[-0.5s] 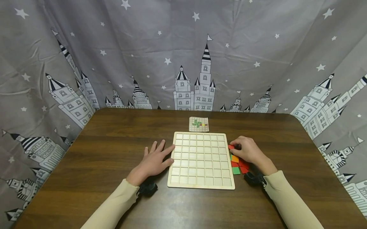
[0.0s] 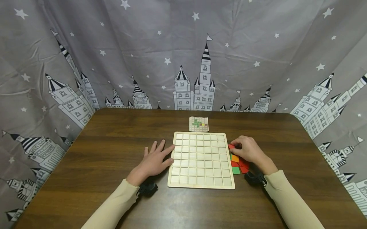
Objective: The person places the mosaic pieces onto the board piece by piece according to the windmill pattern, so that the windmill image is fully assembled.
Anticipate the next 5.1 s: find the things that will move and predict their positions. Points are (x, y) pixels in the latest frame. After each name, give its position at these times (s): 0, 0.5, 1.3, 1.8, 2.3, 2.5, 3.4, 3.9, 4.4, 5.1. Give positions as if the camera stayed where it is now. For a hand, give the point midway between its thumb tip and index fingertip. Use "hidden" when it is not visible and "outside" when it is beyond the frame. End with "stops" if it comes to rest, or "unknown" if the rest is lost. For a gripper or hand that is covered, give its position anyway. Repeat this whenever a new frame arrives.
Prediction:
red quarter-circle mosaic piece: (232, 147) (228, 144) (219, 143) (210, 142) (202, 141) (200, 141) (195, 142) stops
right hand: (224, 147) (220, 144) (210, 143) (201, 142) (194, 143) (192, 143) (185, 145) stops

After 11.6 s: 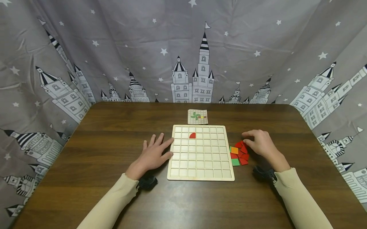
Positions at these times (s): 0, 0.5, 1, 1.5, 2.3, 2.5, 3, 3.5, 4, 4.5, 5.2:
red quarter-circle mosaic piece: (245, 142) (245, 142) (245, 143) (245, 142) (245, 141) (244, 141) (242, 140) (233, 136) (218, 134) (211, 135) (204, 137)
right hand: (236, 137) (238, 142) (240, 144) (239, 143) (240, 142) (240, 142) (237, 140) (228, 136) (214, 134) (206, 135) (199, 137)

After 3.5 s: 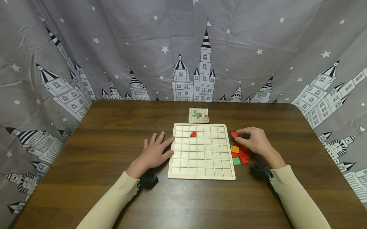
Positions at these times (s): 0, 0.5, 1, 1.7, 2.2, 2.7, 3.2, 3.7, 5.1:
red quarter-circle mosaic piece: (235, 135) (219, 133) (213, 134) (205, 136) (199, 139) (195, 139) stops
right hand: (229, 135) (215, 133) (207, 134) (200, 136) (193, 139) (189, 140) stops

